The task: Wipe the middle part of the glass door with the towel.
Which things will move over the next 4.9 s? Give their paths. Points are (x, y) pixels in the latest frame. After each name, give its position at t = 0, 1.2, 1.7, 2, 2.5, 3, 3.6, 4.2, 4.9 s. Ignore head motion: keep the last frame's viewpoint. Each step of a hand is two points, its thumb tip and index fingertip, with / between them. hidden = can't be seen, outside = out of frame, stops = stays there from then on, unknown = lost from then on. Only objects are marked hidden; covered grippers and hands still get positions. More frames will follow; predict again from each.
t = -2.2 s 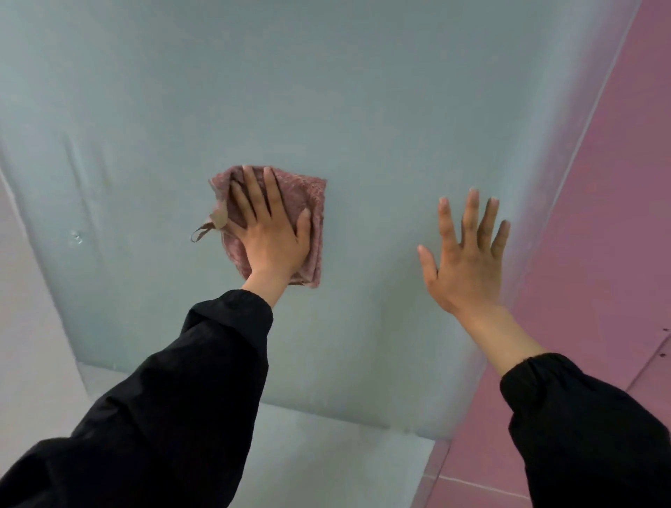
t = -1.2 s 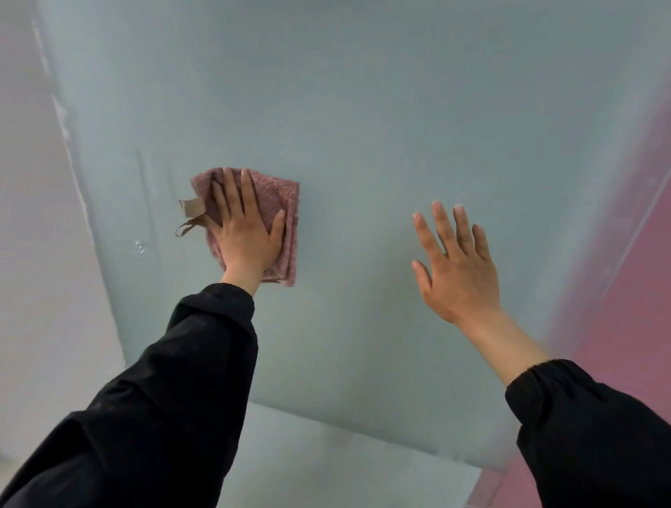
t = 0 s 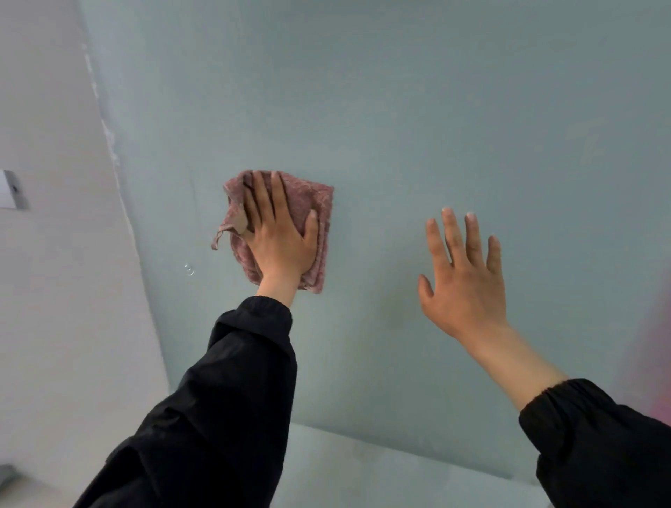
pink towel: (281, 228) (245, 222) (257, 227) (255, 230) (216, 225) (172, 217) (174, 274) (222, 286) (180, 289)
left hand: (309, 210)/(269, 181) (257, 217)/(252, 187) (226, 208)/(234, 188) (174, 173)/(174, 155) (133, 164)/(137, 140) (114, 164)/(130, 144) (117, 236)/(141, 219) (157, 253)/(155, 220) (131, 244)/(153, 218)
right hand: (427, 279)/(438, 221) (250, 252)/(244, 240) (250, 235)/(254, 204) (228, 227)/(232, 193) (192, 220)/(192, 187) (139, 213)/(145, 179) (137, 272)/(149, 238) (201, 284)/(200, 255) (152, 291)/(156, 256)

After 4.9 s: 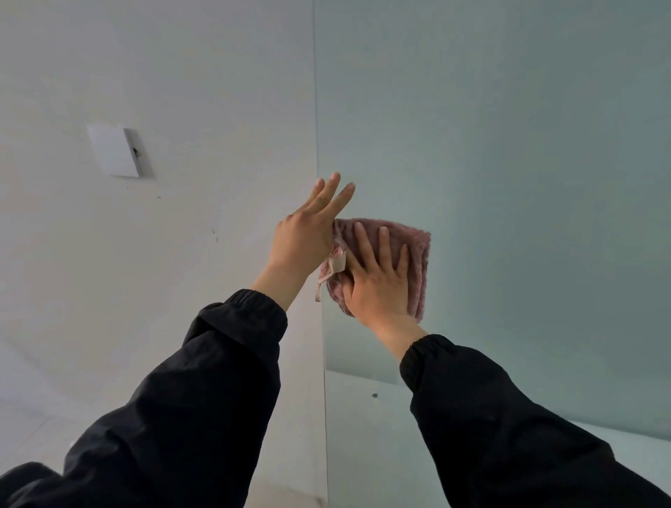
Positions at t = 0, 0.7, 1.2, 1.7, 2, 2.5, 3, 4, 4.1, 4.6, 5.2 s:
pink towel: (380, 268) (514, 295) (485, 287) (612, 310) (618, 309) (572, 307) outside outside outside outside outside
left hand: (319, 217)/(349, 182) (403, 252)/(393, 200) (395, 258)/(392, 199) (503, 258)/(502, 192) (501, 258)/(499, 192) (500, 260)/(499, 195) (589, 279)/(598, 205) (666, 316)/outside (663, 317)/outside (658, 311)/outside outside
right hand: (341, 271)/(346, 230) (474, 295)/(477, 259) (428, 286)/(464, 244) (565, 314)/(563, 274) (557, 315)/(568, 272) (547, 319)/(532, 273) (664, 336)/(661, 288) outside outside outside outside

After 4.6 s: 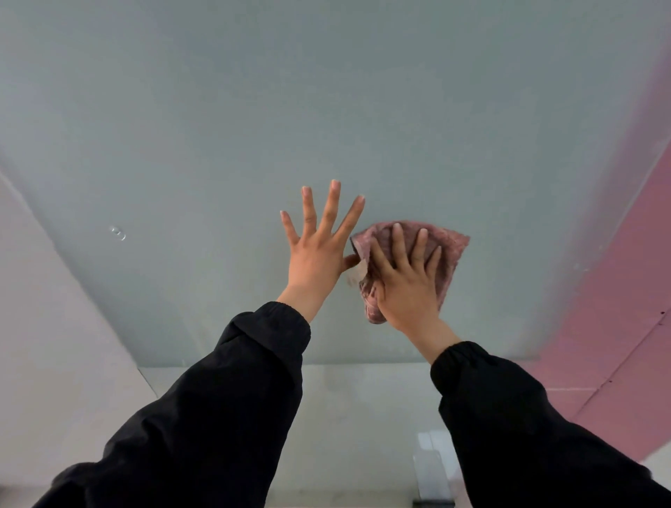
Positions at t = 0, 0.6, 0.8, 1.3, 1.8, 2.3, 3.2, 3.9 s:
pink towel: (409, 268) (450, 269) (499, 271) (564, 271) (496, 272) (560, 275) (493, 272) (496, 273)
left hand: (357, 258)/(355, 197) (406, 273)/(404, 208) (445, 276)/(446, 213) (459, 262)/(462, 209) (419, 256)/(425, 199) (419, 256)/(427, 200) (414, 260)/(434, 220) (472, 286)/(463, 272)
right hand: (376, 277)/(374, 237) (434, 277)/(420, 242) (479, 281)/(470, 243) (539, 280)/(531, 243) (462, 280)/(460, 244) (537, 282)/(536, 243) (460, 279)/(463, 244) (507, 286)/(483, 250)

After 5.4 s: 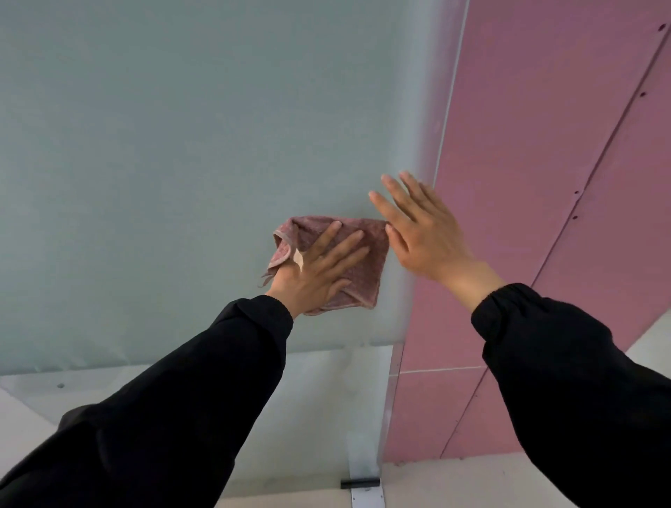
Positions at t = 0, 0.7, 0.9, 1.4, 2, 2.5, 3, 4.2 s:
pink towel: (330, 263) (386, 316) (377, 315) (322, 322) (389, 322) (285, 331) (263, 334) (121, 348)
left hand: (351, 278)/(364, 243) (390, 338)/(414, 308) (372, 328)/(399, 304) (334, 335)/(343, 296) (376, 347)/(412, 319) (271, 359)/(310, 325) (289, 357)/(298, 322) (128, 373)/(156, 333)
right hand: (393, 218)/(377, 187) (385, 227)/(380, 185) (385, 227)/(383, 188) (385, 228)/(382, 188) (386, 230)/(382, 189) (389, 234)/(381, 188) (360, 260)/(337, 218) (231, 272)/(193, 244)

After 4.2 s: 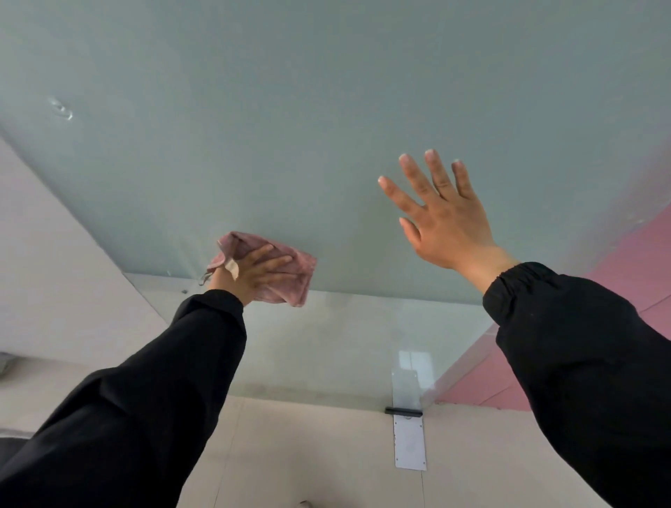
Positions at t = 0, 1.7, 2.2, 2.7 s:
left hand: (270, 295)/(296, 260) (259, 281)/(295, 265) unknown
right hand: (407, 209)/(386, 171) (243, 203)/(204, 160) (222, 199)/(180, 161) (192, 204)/(152, 170)

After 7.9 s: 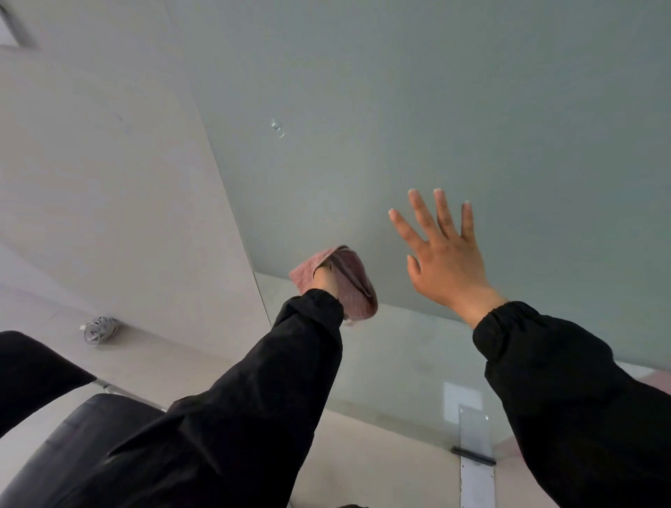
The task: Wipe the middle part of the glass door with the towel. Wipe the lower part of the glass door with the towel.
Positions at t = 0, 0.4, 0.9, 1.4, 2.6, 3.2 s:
pink towel: (338, 281) (334, 277) (333, 272) (321, 270) (331, 264) (313, 281)
left hand: (331, 261)/(325, 264) (338, 252)/(345, 258) (335, 262)/(339, 263) (298, 272)/(303, 273) (273, 245)/(273, 227) (266, 243)/(273, 227)
right hand: (417, 254)/(398, 206) (378, 305)/(377, 308) (335, 316)/(330, 285) (345, 296)/(345, 278) (303, 266)/(305, 243) (287, 274)/(295, 255)

